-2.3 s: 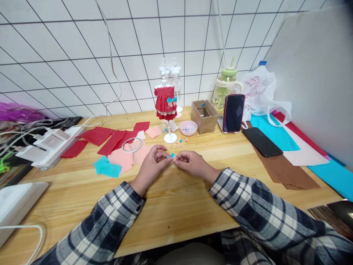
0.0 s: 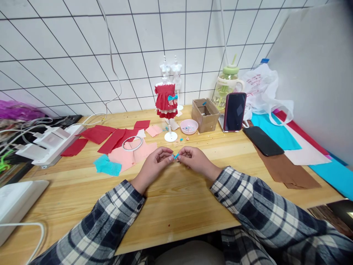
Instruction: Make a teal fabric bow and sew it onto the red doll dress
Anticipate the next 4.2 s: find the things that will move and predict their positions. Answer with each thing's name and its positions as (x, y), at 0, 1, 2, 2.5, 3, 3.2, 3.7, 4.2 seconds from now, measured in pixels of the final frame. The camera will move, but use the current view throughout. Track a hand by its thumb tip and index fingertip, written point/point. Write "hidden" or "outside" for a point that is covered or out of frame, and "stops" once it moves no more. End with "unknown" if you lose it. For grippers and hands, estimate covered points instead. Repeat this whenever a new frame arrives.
left hand: (175, 158)/(173, 154) (176, 162)/(175, 163) (175, 158)/(173, 158) stops
right hand: (176, 158)/(179, 158) (177, 159)/(178, 160) (175, 161)/(176, 161) (180, 158)/(180, 157) (183, 155)/(184, 156) (182, 153)/(182, 151) (178, 157)/(179, 166) (177, 158)/(179, 165)

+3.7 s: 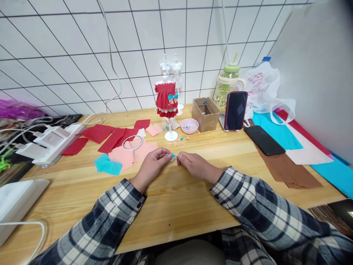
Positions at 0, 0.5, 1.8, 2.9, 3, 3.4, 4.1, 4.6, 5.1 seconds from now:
left hand: (174, 155)/(171, 156) (176, 157)/(173, 157) (178, 160)/(174, 158) (178, 163)/(175, 154) (179, 164)/(175, 153) (177, 159)/(174, 158) stops
right hand: (179, 156)/(179, 166) (177, 158)/(179, 164) (176, 158)/(176, 158) (177, 162)/(176, 160) (177, 162)/(175, 159) (178, 159)/(178, 160) (178, 160)/(178, 159) (178, 157)/(179, 158) (178, 158)/(177, 155)

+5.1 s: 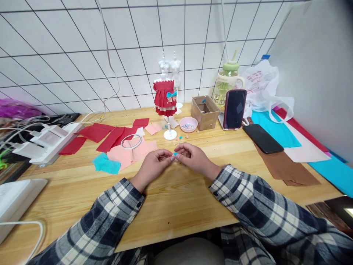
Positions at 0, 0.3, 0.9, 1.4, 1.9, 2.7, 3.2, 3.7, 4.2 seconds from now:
right hand: (177, 156)/(176, 153) (177, 158)/(178, 157) (176, 156)/(177, 155) (176, 157)/(177, 157) (177, 156)/(178, 157) (184, 152)/(180, 153) (189, 151)/(188, 152) stops

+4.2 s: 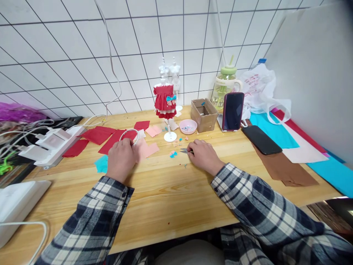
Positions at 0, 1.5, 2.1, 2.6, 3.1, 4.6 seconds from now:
black thread snips: (187, 151) (202, 152) stops
thin white tape roll: (129, 138) (168, 155) (164, 159) (163, 157) (166, 157) (137, 144)
left hand: (136, 145)/(133, 145) (170, 168)/(175, 168) (172, 170)/(174, 168) (173, 168)/(174, 166) (169, 163)/(168, 170) (148, 148)/(148, 149)
right hand: (190, 152)/(189, 152) (176, 161)/(175, 156) (175, 164)/(175, 160) (176, 161)/(173, 157) (175, 163)/(174, 163) (177, 159)/(177, 159)

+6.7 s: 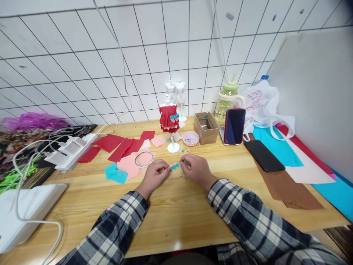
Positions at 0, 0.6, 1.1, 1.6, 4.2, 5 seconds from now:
small piece of white tape: (171, 167) (170, 163) (167, 161) (165, 165) hidden (170, 155)
left hand: (171, 168)/(171, 172) (170, 165)/(170, 168) (165, 164)/(168, 167) (164, 166)/(166, 171) (165, 163)/(164, 170) (170, 158)/(172, 158)
right hand: (182, 164)/(181, 164) (192, 155)/(191, 156) (194, 152)/(194, 154) (192, 153)/(192, 156) (190, 152)/(190, 151) (187, 153)/(186, 150)

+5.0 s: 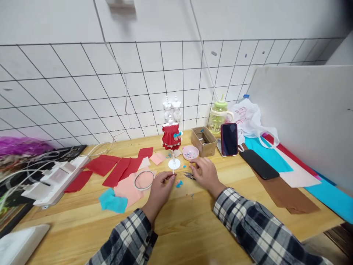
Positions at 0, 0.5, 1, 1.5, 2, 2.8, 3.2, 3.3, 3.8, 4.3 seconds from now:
small piece of white tape: (174, 172) (174, 175) (177, 175) (177, 177) (179, 179) (176, 178) (175, 179) (175, 179) (178, 176) (179, 178)
left hand: (175, 176)/(176, 175) (175, 178)/(177, 179) (177, 178)/(178, 179) (177, 180)/(179, 180) (179, 180)/(180, 183) (176, 180)/(177, 184) (175, 180)/(177, 184) (175, 180)/(178, 184) (178, 179)/(181, 181) (179, 180)/(181, 183)
right hand: (191, 168)/(189, 165) (177, 176)/(176, 171) (180, 175)/(181, 176) (179, 177)/(178, 176) (181, 178)/(180, 179) (178, 179)/(177, 179) (178, 181)/(177, 181) (178, 181)/(177, 180) (180, 178)/(178, 177) (180, 180)/(180, 180)

